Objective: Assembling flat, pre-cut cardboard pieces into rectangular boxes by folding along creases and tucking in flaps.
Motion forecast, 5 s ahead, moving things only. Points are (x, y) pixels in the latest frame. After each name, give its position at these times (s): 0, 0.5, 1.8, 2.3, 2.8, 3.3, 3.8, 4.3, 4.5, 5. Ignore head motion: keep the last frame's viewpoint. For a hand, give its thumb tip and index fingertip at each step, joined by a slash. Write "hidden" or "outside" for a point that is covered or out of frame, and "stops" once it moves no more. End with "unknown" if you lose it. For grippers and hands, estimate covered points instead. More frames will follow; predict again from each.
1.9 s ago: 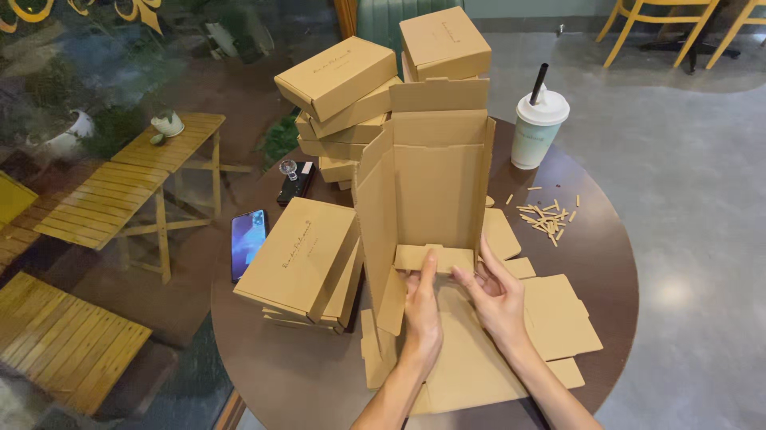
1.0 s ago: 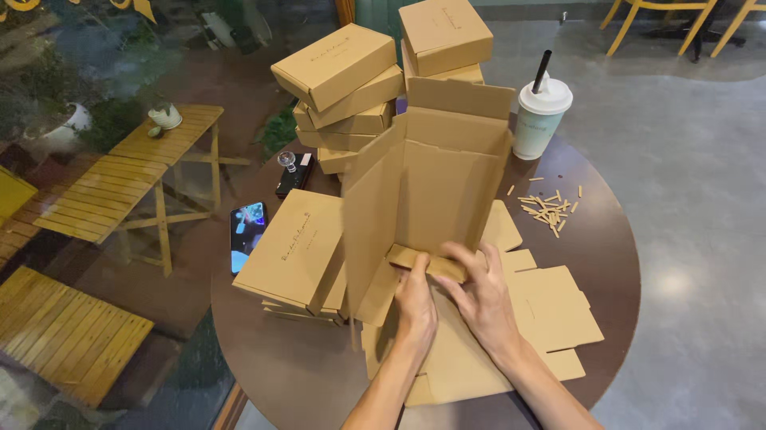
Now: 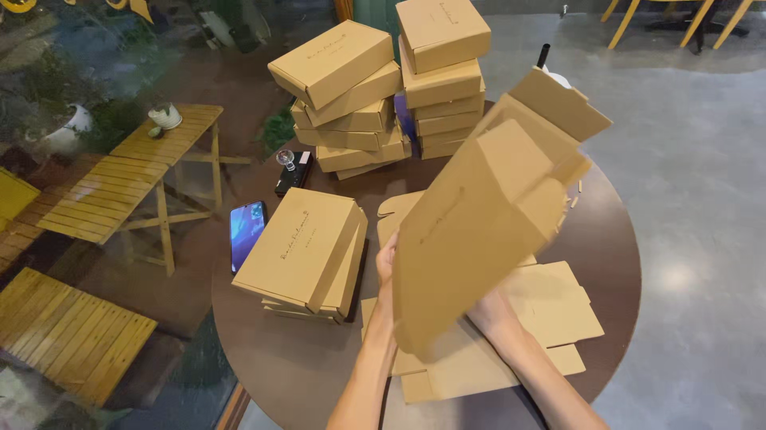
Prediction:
partly folded brown cardboard box: (488, 209) (477, 188) (466, 184) (482, 182) (460, 174) (466, 176) (470, 176) (473, 181) stops
left hand: (423, 238)/(419, 222) (424, 256)/(408, 240) (418, 234)/(418, 228) (448, 242)/(439, 229) (437, 243)/(424, 230) (436, 242)/(420, 233) (439, 247)/(426, 241) (437, 246)/(426, 241) (436, 245)/(427, 236) (417, 245)/(422, 240)
right hand: (453, 263)/(450, 256) (450, 261)/(438, 240) (451, 262)/(438, 245) (460, 257)/(449, 242) (458, 258)/(489, 227) (463, 258)/(515, 222) (435, 250)/(437, 258) (437, 258)/(442, 266) (438, 261)/(439, 263) (447, 273)/(436, 259)

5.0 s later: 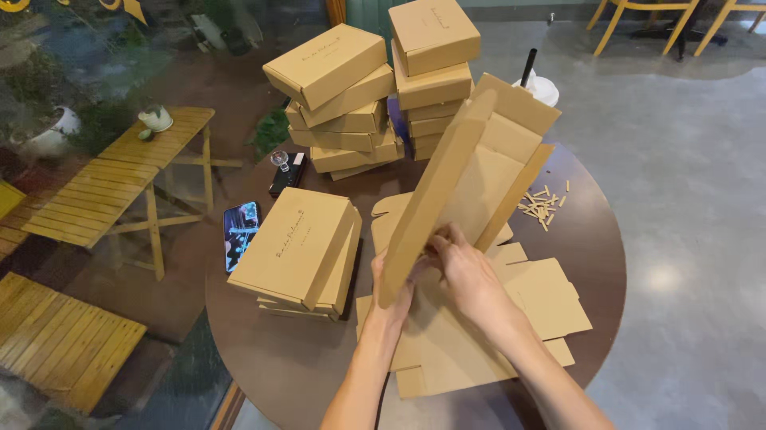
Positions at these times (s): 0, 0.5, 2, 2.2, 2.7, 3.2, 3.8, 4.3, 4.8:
partly folded brown cardboard box: (467, 183) (454, 182) (467, 192) (454, 190) (457, 178) (461, 183) (474, 191) (461, 181) (448, 183)
left hand: (410, 243)/(415, 238) (405, 238)/(413, 237) (418, 241)/(413, 242) (410, 237)/(407, 237) (430, 243)/(422, 239) (426, 245)/(405, 238) (423, 252)/(414, 240) (425, 242)/(420, 232) (420, 243)/(410, 245)
right hand: (440, 269)/(429, 256) (441, 269)/(452, 247) (440, 265)/(433, 254) (448, 266)/(465, 257) (463, 249)/(481, 218) (467, 258)/(508, 237) (461, 276)/(452, 275) (442, 264)/(435, 256) (433, 263)/(463, 228)

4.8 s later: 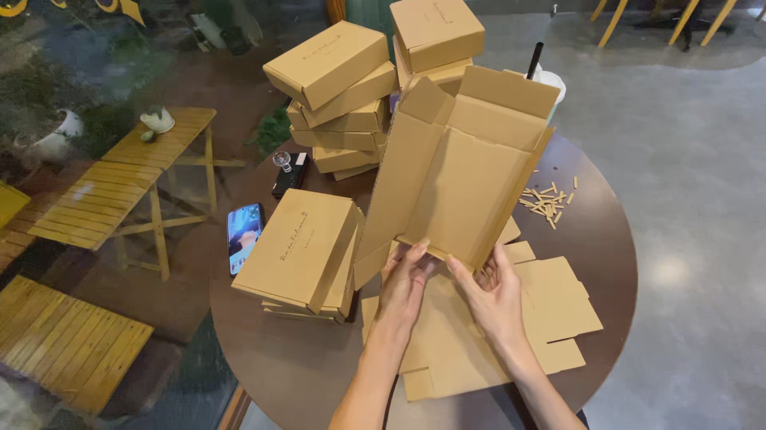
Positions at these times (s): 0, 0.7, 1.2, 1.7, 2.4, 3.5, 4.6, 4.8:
partly folded brown cardboard box: (455, 182) (485, 208) (485, 216) (503, 207) (463, 201) (491, 193) (484, 188) (466, 179)
left hand: (427, 243)/(417, 245) (437, 241)/(435, 233) (444, 250)/(435, 248) (446, 249)/(452, 241) (430, 243)/(429, 237) (413, 274)/(428, 241) (425, 258)/(404, 265) (415, 251)/(411, 247)
right hand: (441, 264)/(470, 227) (475, 253)/(470, 252) (474, 258)/(491, 292) (488, 253)/(487, 266) (437, 282)/(467, 245) (468, 268)/(455, 241) (459, 265)/(446, 244) (458, 260)/(444, 246)

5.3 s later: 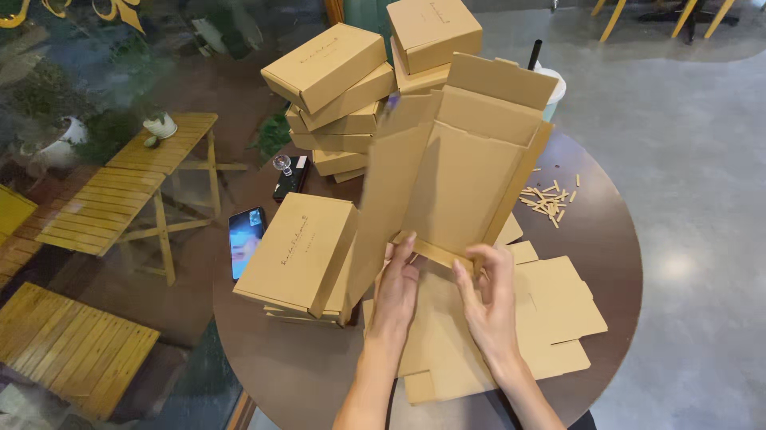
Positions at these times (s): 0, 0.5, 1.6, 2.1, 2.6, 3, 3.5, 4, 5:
partly folded brown cardboard box: (449, 179) (455, 182) (458, 187) (457, 179) (470, 175) (500, 236) (499, 201) (482, 194) (440, 184)
left hand: (412, 239)/(402, 246) (419, 244)/(411, 240) (426, 240)/(418, 243) (414, 238)/(406, 239) (422, 236)/(429, 229) (414, 236)/(420, 216) (410, 232)/(412, 211) (443, 236)/(419, 211) (425, 236)/(401, 227)
right hand: (455, 268)/(454, 251) (466, 260)/(497, 227) (469, 251)/(468, 244) (492, 262)/(491, 254) (472, 253)/(477, 251) (484, 300)/(489, 298) (443, 269)/(471, 276) (447, 266)/(460, 256) (516, 264)/(527, 250)

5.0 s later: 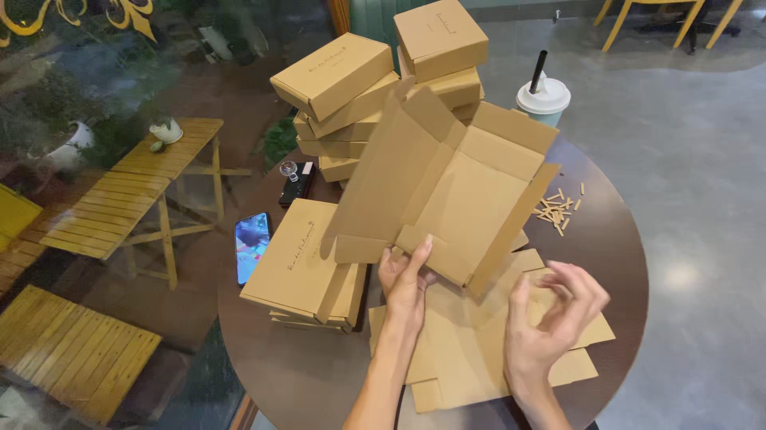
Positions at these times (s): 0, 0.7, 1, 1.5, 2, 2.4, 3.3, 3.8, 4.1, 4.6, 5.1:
partly folded brown cardboard box: (445, 191) (457, 189) (440, 185) (435, 181) (425, 183) (409, 195) (399, 168) (422, 183) (439, 177) (448, 168) (442, 181)
left hand: (429, 243)/(405, 234) (428, 245)/(411, 228) (425, 248)/(418, 237) (422, 254)/(404, 266) (423, 256)/(404, 261) (413, 248)/(407, 235) (415, 223)/(407, 227) (420, 219)/(406, 222) (427, 224)/(410, 228) (439, 238)/(426, 230) (437, 242)/(430, 248)
right hand: (522, 271)/(533, 258) (464, 287)/(465, 285) (482, 286)/(475, 278) (487, 277)/(486, 274) (487, 286)/(539, 254) (482, 290)/(486, 273) (458, 255)/(471, 243) (449, 254)/(474, 253) (459, 241)/(482, 244) (477, 235)/(492, 244) (471, 239)/(493, 246)

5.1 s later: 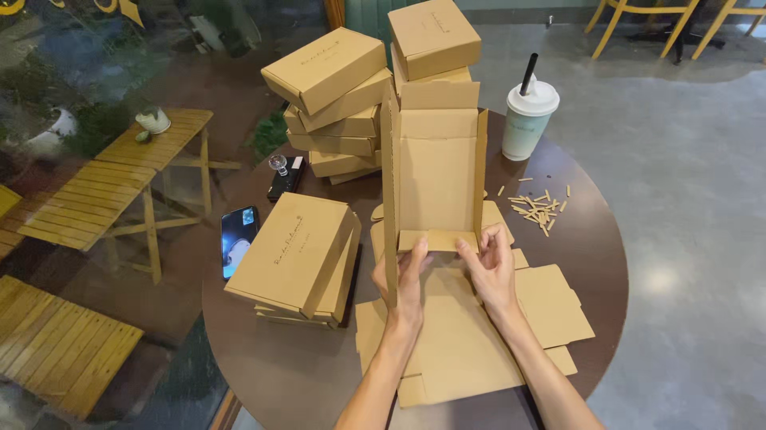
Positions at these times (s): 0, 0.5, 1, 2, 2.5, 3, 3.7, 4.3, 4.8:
partly folded brown cardboard box: (433, 179) (438, 186) (414, 196) (458, 178) (479, 188) (451, 181) (448, 180) (456, 175) (451, 173)
left hand: (427, 240)/(419, 246) (431, 241)/(415, 232) (422, 243)/(412, 237) (444, 250)/(406, 213) (454, 256)/(418, 213) (427, 233)/(404, 212) (439, 237)/(423, 225) (450, 241)/(407, 208) (435, 235)/(401, 212)
right hand: (461, 238)/(481, 245) (460, 250)/(485, 256) (432, 258)/(471, 254) (459, 241)/(492, 244) (484, 236)/(507, 251) (470, 238)/(492, 246) stops

